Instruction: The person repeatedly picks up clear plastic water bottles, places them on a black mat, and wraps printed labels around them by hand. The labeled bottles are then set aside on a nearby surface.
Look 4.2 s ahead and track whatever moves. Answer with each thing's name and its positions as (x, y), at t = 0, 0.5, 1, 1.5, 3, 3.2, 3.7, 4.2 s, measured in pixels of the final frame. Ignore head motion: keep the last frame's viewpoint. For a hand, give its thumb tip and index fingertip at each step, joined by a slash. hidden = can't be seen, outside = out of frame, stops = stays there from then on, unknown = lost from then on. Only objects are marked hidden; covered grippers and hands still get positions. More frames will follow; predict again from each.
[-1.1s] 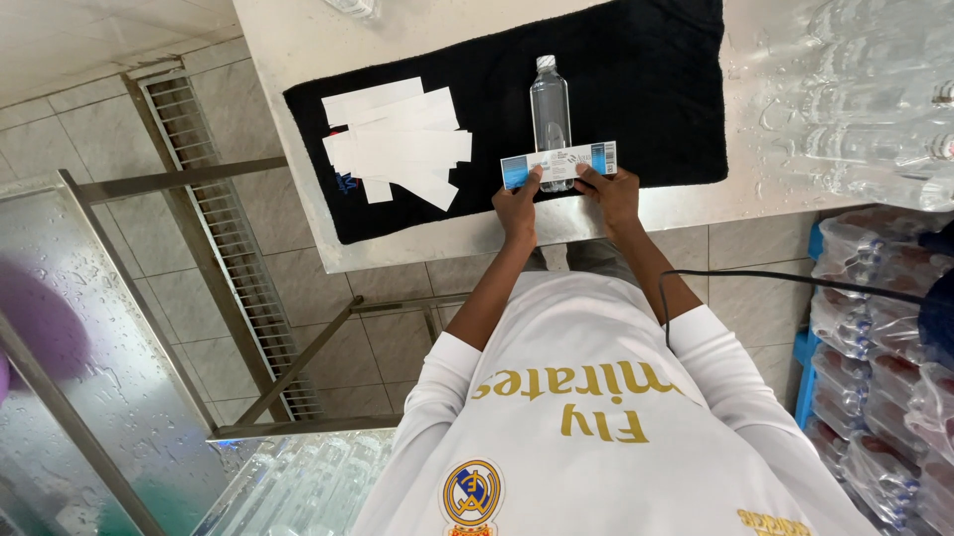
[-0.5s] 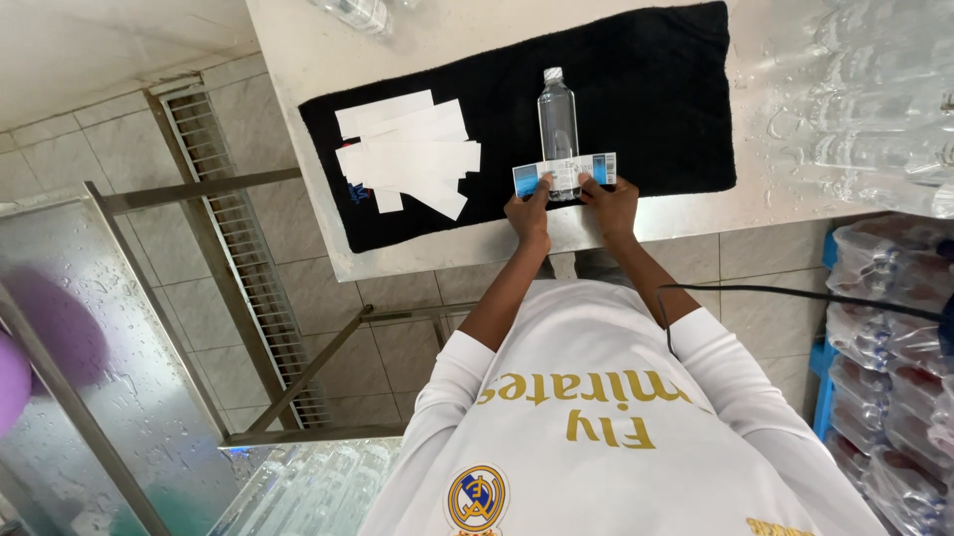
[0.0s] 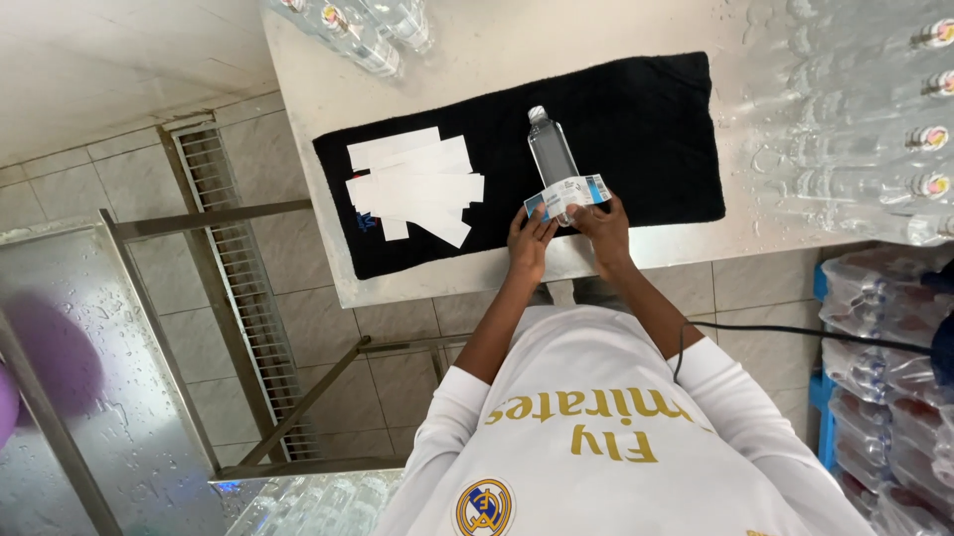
clear plastic water bottle: (555, 164) (533, 197) (545, 205) (627, 163) (514, 248) (494, 136) outside outside
blue and white printed label: (566, 197) (571, 198) (580, 229) (572, 174) (546, 201) (500, 144) hidden hidden
left hand: (541, 204)/(528, 205) (525, 169)/(498, 171) (563, 183)/(528, 170) (591, 208)/(555, 163) (544, 248)/(518, 222) (480, 240)/(447, 210) (455, 284)/(431, 267) (558, 154)/(574, 128)
right hand: (565, 204)/(601, 187) (561, 238)/(588, 187) (571, 258)/(583, 200) (626, 162)/(644, 127) (534, 286)/(535, 258) (508, 168)/(521, 113) outside (566, 162)/(550, 98)

